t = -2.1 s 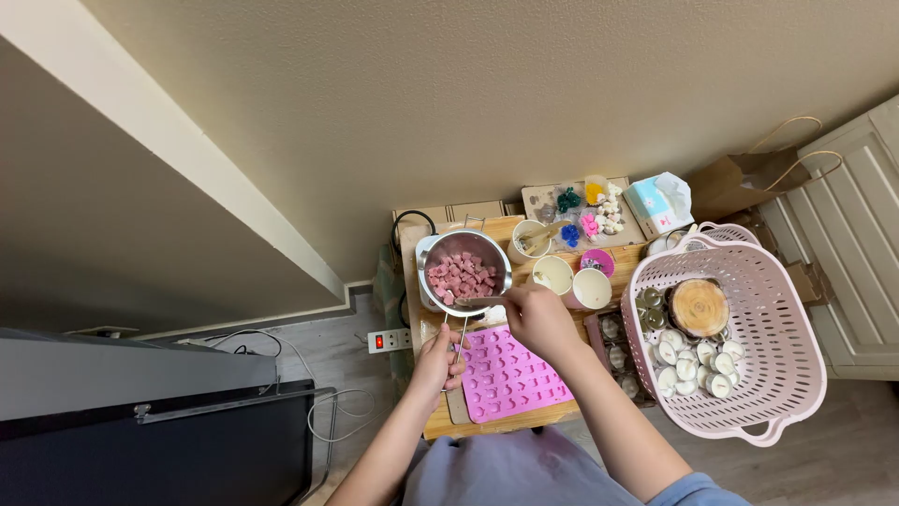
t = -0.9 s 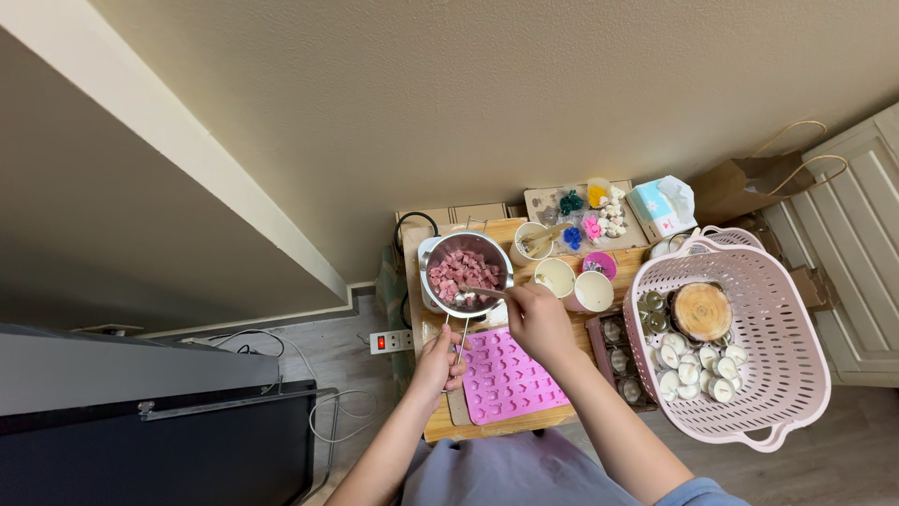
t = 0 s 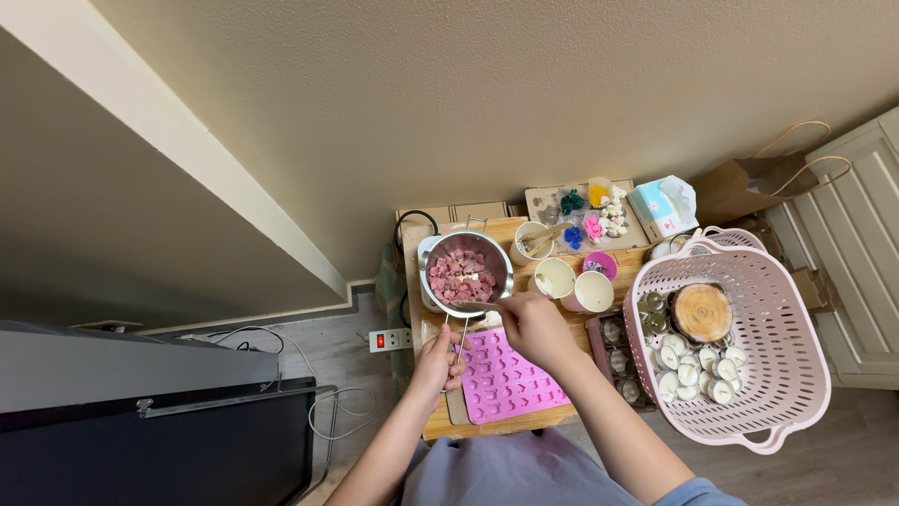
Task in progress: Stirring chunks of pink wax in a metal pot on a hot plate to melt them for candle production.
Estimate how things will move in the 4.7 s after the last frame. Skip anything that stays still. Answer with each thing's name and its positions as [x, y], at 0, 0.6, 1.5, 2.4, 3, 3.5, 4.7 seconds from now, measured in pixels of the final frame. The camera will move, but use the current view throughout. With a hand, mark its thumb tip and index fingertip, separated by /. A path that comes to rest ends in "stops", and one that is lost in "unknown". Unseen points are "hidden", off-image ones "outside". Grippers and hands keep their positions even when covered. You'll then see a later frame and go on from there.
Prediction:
wooden stirring stick: [483, 305] [488, 286] [499, 266] [490, 296] [482, 294] [462, 285] [471, 299]
right hand: [504, 313]/[500, 309] [504, 301]/[504, 302] [518, 281]/[517, 278] [510, 301]/[507, 299] [497, 301]/[494, 299] [477, 290]/[477, 281] [484, 309]/[482, 307]

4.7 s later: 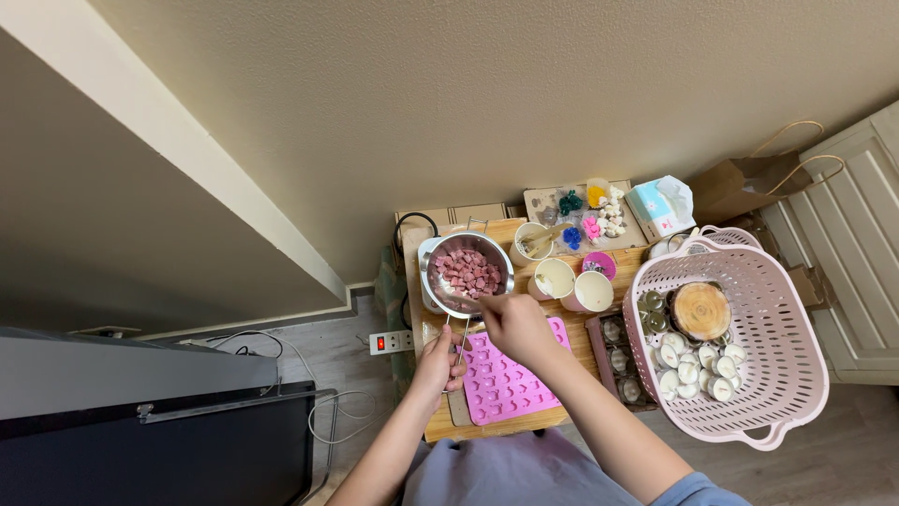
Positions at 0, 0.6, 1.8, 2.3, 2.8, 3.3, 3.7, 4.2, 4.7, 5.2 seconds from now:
wooden stirring stick: [471, 299] [458, 292] [456, 292] [468, 298] [474, 295] [483, 286] [481, 279] [478, 292] stops
right hand: [484, 310]/[482, 307] [478, 307]/[478, 308] [471, 307]/[474, 310] [487, 308]/[488, 308] [495, 301]/[491, 296] [503, 296]/[498, 293] [499, 292]/[499, 291] [503, 303]/[501, 299] stops

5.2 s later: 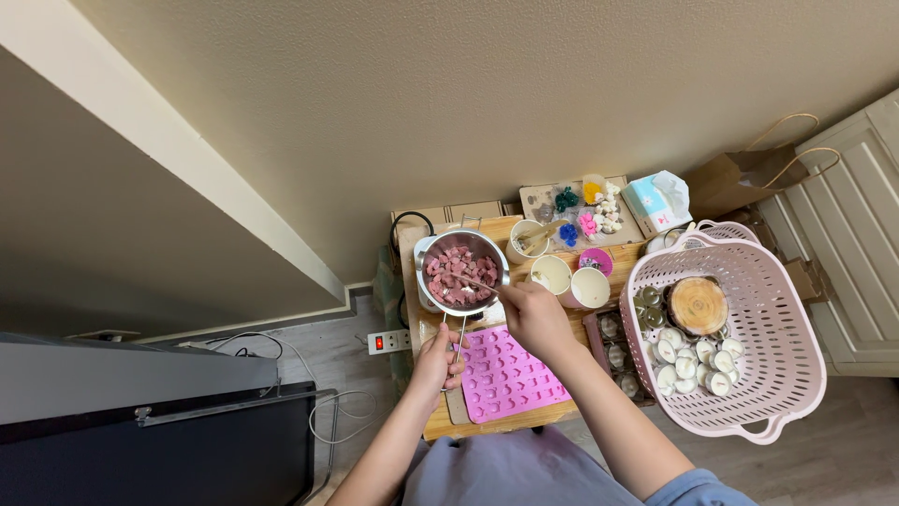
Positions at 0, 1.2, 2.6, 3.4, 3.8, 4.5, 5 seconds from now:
wooden stirring stick: [479, 284] [471, 293] [464, 284] [462, 274] [466, 286] [468, 275] [480, 257]
right hand: [504, 300]/[500, 295] [494, 307]/[493, 305] [485, 294]/[485, 296] [479, 282]/[478, 280] [480, 289]/[480, 290] [499, 289]/[486, 280] [505, 276]/[499, 269]

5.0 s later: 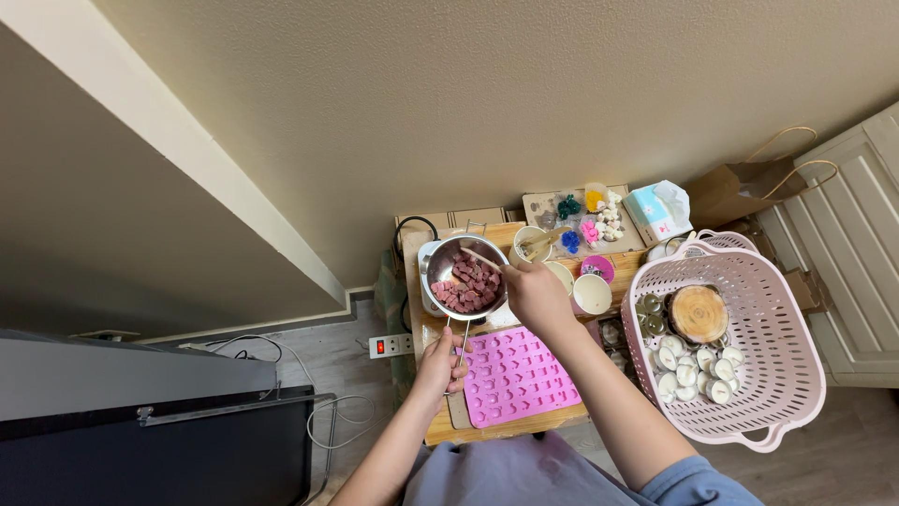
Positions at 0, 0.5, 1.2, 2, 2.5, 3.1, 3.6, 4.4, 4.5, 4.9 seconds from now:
wooden stirring stick: [485, 261] [488, 266] [502, 266] [485, 306] [469, 306] [467, 288] [486, 292] [479, 298] [490, 293] [494, 290]
right hand: [509, 281]/[503, 274] [512, 288]/[507, 284] [520, 290]/[521, 292] [507, 311]/[508, 313] [487, 311]/[487, 315] [486, 301]/[488, 303] [508, 298]/[505, 295] [492, 304]/[489, 295] [508, 295]/[506, 287] [510, 300]/[508, 295]

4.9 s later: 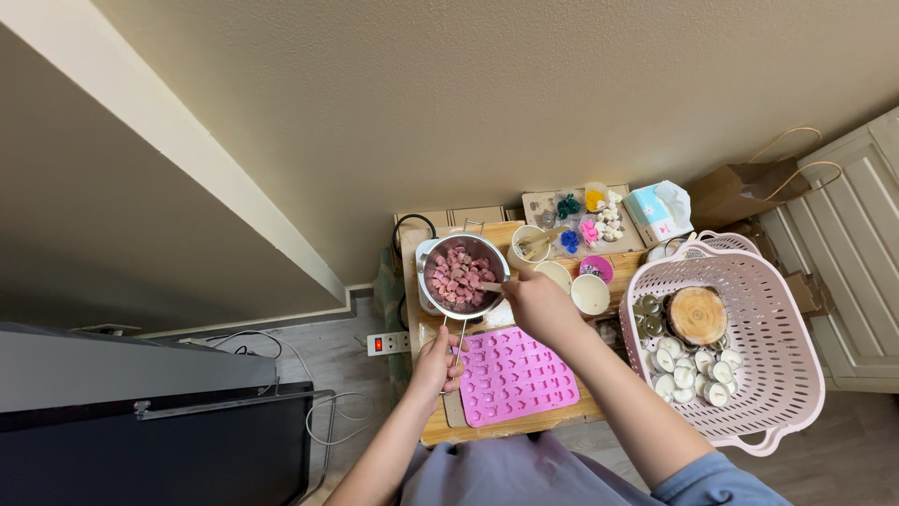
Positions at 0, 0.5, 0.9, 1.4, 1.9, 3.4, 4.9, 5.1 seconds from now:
wooden stirring stick: [492, 287] [488, 286] [478, 286] [475, 289] [489, 280] [487, 277] [462, 288] [474, 287]
right hand: [507, 297]/[505, 292] [501, 298]/[497, 293] [494, 299]/[487, 291] [496, 300]/[485, 292] [501, 291]/[496, 285] [511, 284]/[508, 282] [495, 303]/[481, 294] [501, 293]/[489, 285]

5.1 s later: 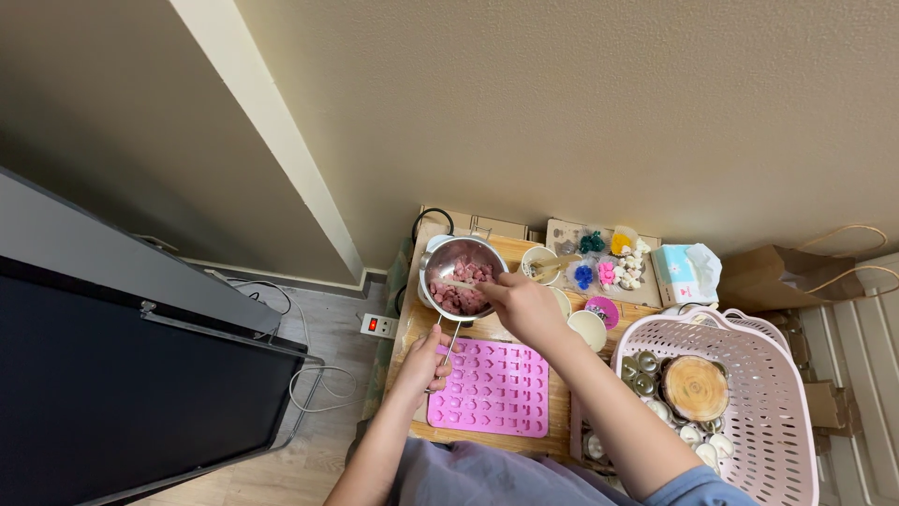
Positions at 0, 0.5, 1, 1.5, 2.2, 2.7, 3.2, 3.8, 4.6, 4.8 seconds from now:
wooden stirring stick: [465, 285] [490, 307] [492, 287] [484, 297] [465, 302] [458, 294] [471, 301] [494, 297] [488, 286] [488, 283]
right hand: [489, 298]/[480, 287] [512, 311]/[500, 304] [509, 295]/[505, 289] [495, 310]/[493, 303] [476, 307]/[477, 308] [472, 304]/[474, 307] [487, 306]/[490, 306] [510, 307]/[509, 301] [502, 299]/[499, 290] [507, 293]/[509, 287]

